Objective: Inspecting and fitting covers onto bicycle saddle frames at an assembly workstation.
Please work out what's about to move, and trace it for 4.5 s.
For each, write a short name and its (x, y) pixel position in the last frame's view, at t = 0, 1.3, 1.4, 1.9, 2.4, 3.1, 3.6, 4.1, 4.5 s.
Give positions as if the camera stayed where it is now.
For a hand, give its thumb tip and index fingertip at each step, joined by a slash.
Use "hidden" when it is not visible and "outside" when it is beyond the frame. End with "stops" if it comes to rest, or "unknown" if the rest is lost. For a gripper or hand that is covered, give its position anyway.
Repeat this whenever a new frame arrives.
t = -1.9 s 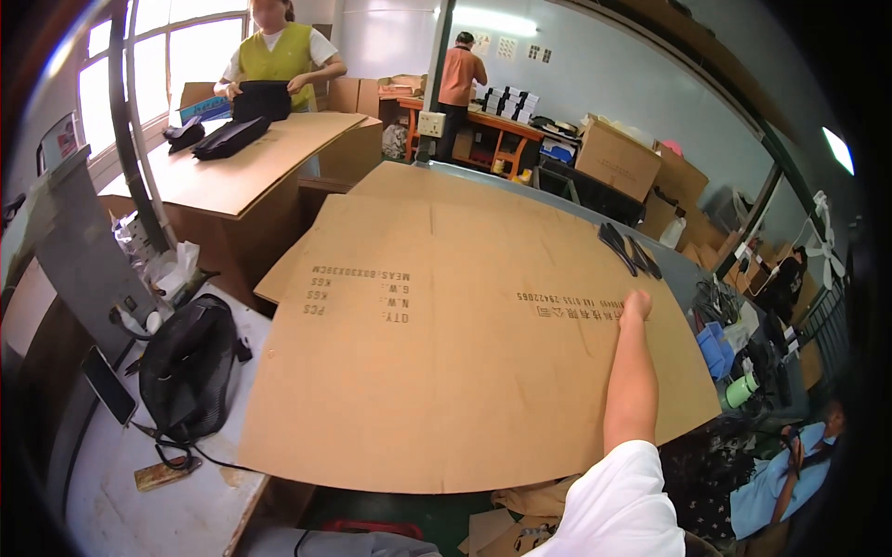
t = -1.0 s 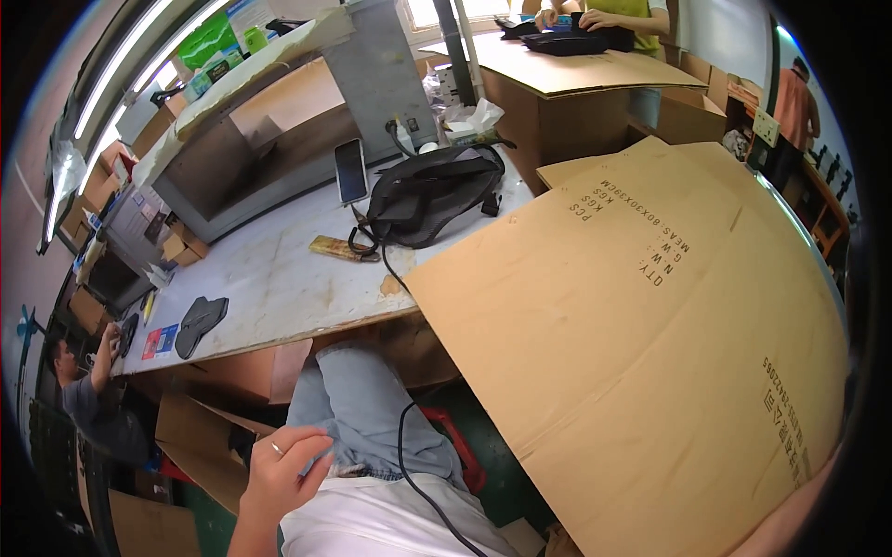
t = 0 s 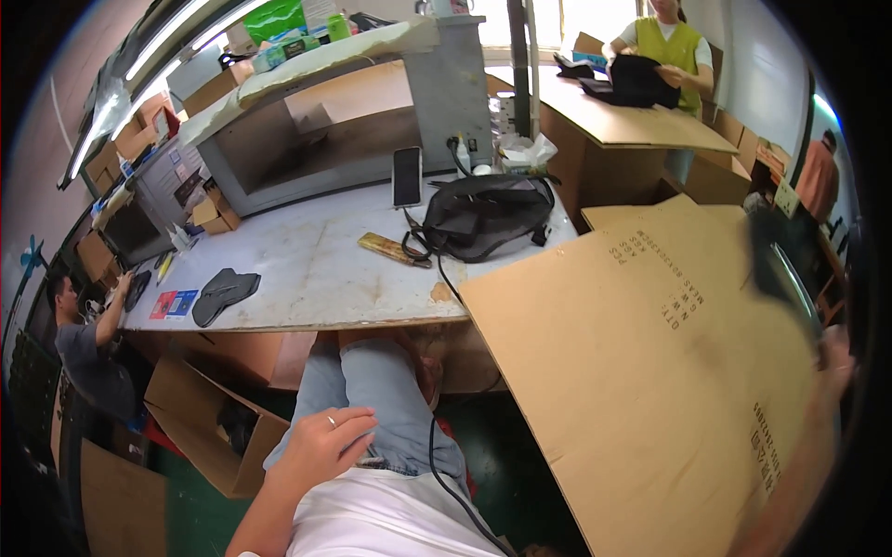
black split saddle frame: (797, 309) (274, 270) (268, 274) (257, 295) (262, 275) (256, 258) (316, 252) (280, 261) (290, 290)
black split saddle frame: (771, 258) (340, 215) (328, 231) (345, 258) (339, 244) stops
left hand: (369, 435)/(372, 425) (255, 300)/(279, 297) (257, 301)/(270, 298) (226, 316)/(238, 312) (234, 307)/(250, 298) (242, 306)/(254, 295) (282, 296)/(304, 290) (254, 285)/(264, 291) (281, 287)/(283, 299)
right hand: (799, 335)/(833, 304) (332, 265)/(368, 214) (321, 273)/(351, 225) (345, 271)/(359, 253) (344, 269)/(343, 254) (280, 272)/(285, 281) (310, 291)/(306, 297) (284, 352)/(295, 351) (271, 330)/(282, 329)

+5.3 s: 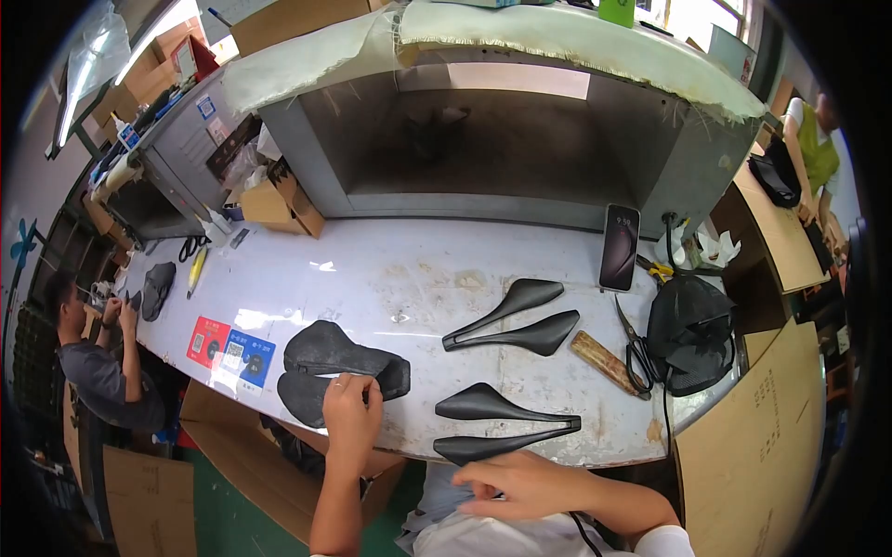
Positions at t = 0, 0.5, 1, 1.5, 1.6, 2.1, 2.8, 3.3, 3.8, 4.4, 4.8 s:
black split saddle frame: (499, 423) (499, 423) (499, 423) (499, 423) (499, 423) (499, 423) (499, 423) (503, 426) (513, 453) (562, 422) (571, 460)
black saddle cover: (334, 365) (306, 382) (350, 536) (517, 493) (530, 467) (508, 431) (497, 430) (497, 426) (513, 461) (486, 433) (526, 491)
left hand: (374, 386)/(373, 386) (255, 412)/(261, 400) (341, 504)/(336, 495) (457, 495)/(466, 448) (471, 482)/(470, 428) (487, 458)/(474, 412) (470, 468)/(455, 411) (467, 456)/(421, 416) (472, 458)/(464, 439) (546, 521)/(561, 508) (460, 449)/(458, 447)
right hand: (469, 509)/(463, 484) (401, 424)/(405, 404) (407, 496)/(402, 470) (591, 515)/(590, 495) (612, 514)/(611, 495) (583, 431)/(594, 440) (572, 431)/(587, 439) (571, 427)/(578, 418) (596, 387)/(536, 417) (572, 452)/(591, 407) (606, 469)/(624, 430)

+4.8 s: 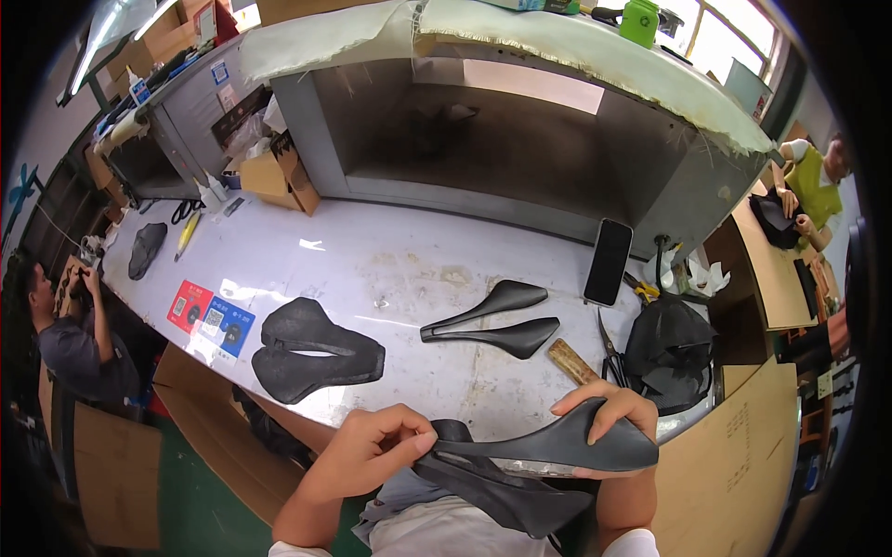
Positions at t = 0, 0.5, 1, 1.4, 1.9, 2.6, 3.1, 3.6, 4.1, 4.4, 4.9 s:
black split saddle frame: (537, 460) (612, 454) (613, 443) (625, 453) (607, 466) (590, 460) (588, 463) (582, 441) (516, 446) (525, 445) (518, 451)
black saddle cover: (488, 487) (560, 505) (589, 489) (595, 501) (590, 499) (590, 477) (594, 476) (589, 446) (531, 435) (543, 432) (537, 441)
left hand: (426, 437)/(425, 435) (491, 479)/(498, 475) (489, 492)/(497, 482) (491, 501)/(499, 490) (486, 508)/(493, 500) (478, 503)/(499, 477) (474, 507)/(495, 491) (488, 509)/(504, 485) (491, 439)/(457, 378) (489, 437)/(465, 386) (483, 452)/(463, 394)
right hand: (571, 474)/(593, 437) (507, 479)/(519, 460) (518, 503)/(522, 485) (518, 504)/(520, 492) (510, 510)/(513, 499) (540, 486)/(539, 473) (541, 481)/(532, 467) (540, 469)/(510, 474) (503, 485)/(477, 484) (465, 468)/(446, 465) (498, 474)/(490, 458)

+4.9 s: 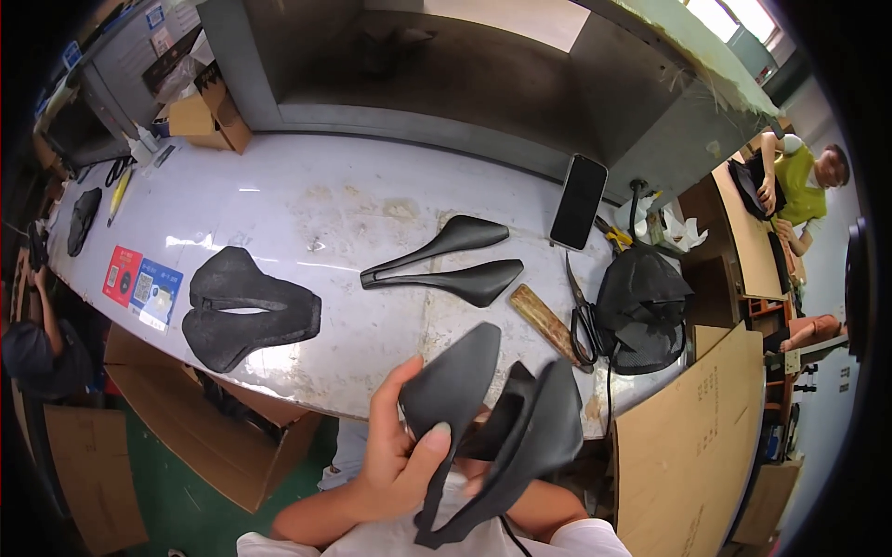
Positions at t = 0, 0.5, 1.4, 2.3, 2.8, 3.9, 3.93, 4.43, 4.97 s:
black split saddle frame: (481, 429) (470, 480) (469, 507) (465, 441) (443, 424) (432, 477) (435, 478) (466, 482) (452, 507)
black saddle cover: (505, 415) (502, 496) (484, 463) (455, 410) (446, 409) (469, 454) (473, 457) (497, 464) (485, 475)
left hand: (438, 434)/(409, 360) (431, 479)/(444, 407) (464, 508)/(480, 470) (420, 459)/(383, 395) (438, 471)/(373, 386) (395, 448)/(406, 424) (399, 450)/(411, 426) (451, 491)/(475, 435) (457, 491)/(487, 438)
right hand: (459, 456)/(448, 432) (500, 467)/(513, 452) (469, 520)/(491, 494) (508, 449)/(519, 404) (454, 460)/(459, 455) (483, 442)/(474, 428) (480, 446)/(471, 430) (520, 454)/(511, 454) (489, 441)/(490, 439)

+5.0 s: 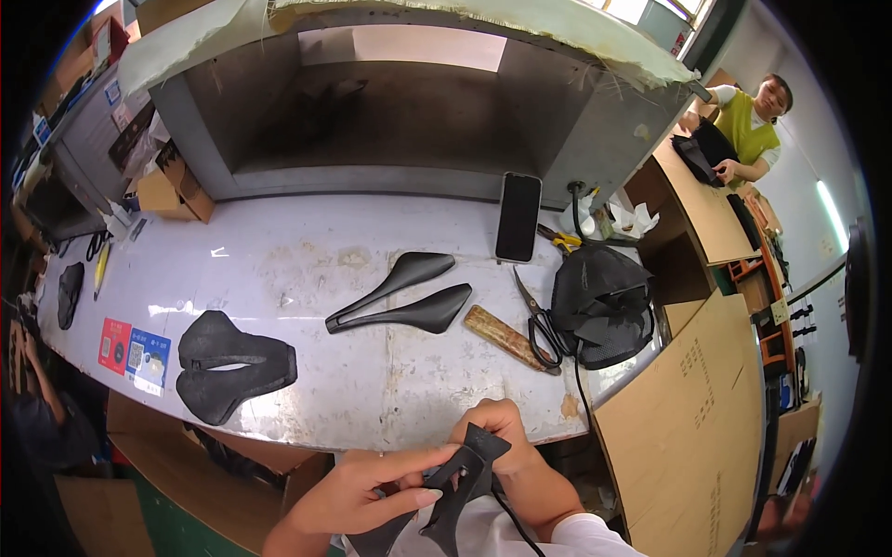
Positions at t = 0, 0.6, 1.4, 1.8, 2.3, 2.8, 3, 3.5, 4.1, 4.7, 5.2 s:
black split saddle frame: (432, 512) (444, 503) (441, 501) (443, 488) (446, 491) (465, 468) (434, 438) (433, 441) (441, 444) (380, 395) (361, 384)
black saddle cover: (457, 480) (464, 478) (458, 469) (466, 446) (469, 450) (477, 441) (433, 418) (432, 429) (443, 425) (369, 371) (344, 361)
left hand: (432, 497)/(449, 445) (436, 499)/(450, 447) (426, 500)/(443, 460) (410, 498)/(414, 452) (416, 503)/(426, 459) (431, 510)/(431, 451) (403, 480)/(380, 423) (403, 478)/(382, 419) (408, 476)/(397, 425) (356, 433)/(319, 401) (351, 423)/(316, 390)
right hand: (457, 450)/(459, 448) (452, 464)/(462, 456) (453, 460)/(449, 453) (434, 503)/(424, 470) (449, 479)/(428, 484) (466, 480)/(433, 447) (425, 499)/(399, 432) (418, 500)/(396, 427) (422, 488)/(405, 404) (415, 463)/(437, 503) (437, 473)/(426, 492)

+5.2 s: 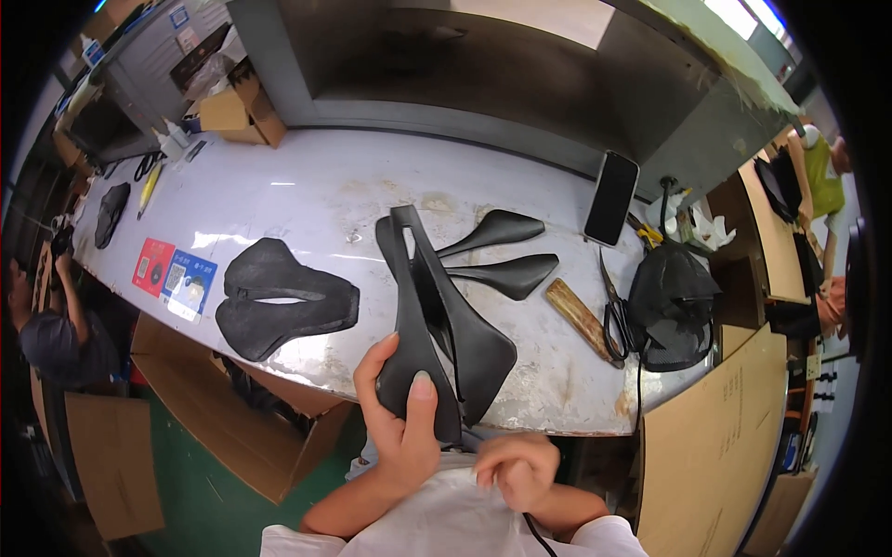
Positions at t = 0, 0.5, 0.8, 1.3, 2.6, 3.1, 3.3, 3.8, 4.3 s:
black split saddle frame: (439, 341) (441, 340) (460, 352) (372, 385) (406, 482) (435, 446) (418, 475) (423, 475) (369, 453)
black saddle cover: (425, 313) (430, 312) (453, 323) (371, 304) (419, 419) (471, 402) (473, 417) (485, 417) (393, 437)
left hand: (420, 384)/(385, 341) (425, 388)/(394, 348) (446, 417)/(411, 364) (382, 388)/(406, 353) (467, 452)/(457, 384) (461, 435)/(455, 376) (457, 436)/(452, 379) (460, 442)/(455, 390) (355, 364)/(412, 350)
right hand: (495, 451)/(475, 468) (443, 528)/(440, 435) (519, 408)/(523, 380) (494, 462)/(502, 437) (469, 427)/(473, 432) (466, 424)/(484, 440) (469, 445)/(473, 464) (493, 445)/(458, 455) (484, 417)/(441, 413)

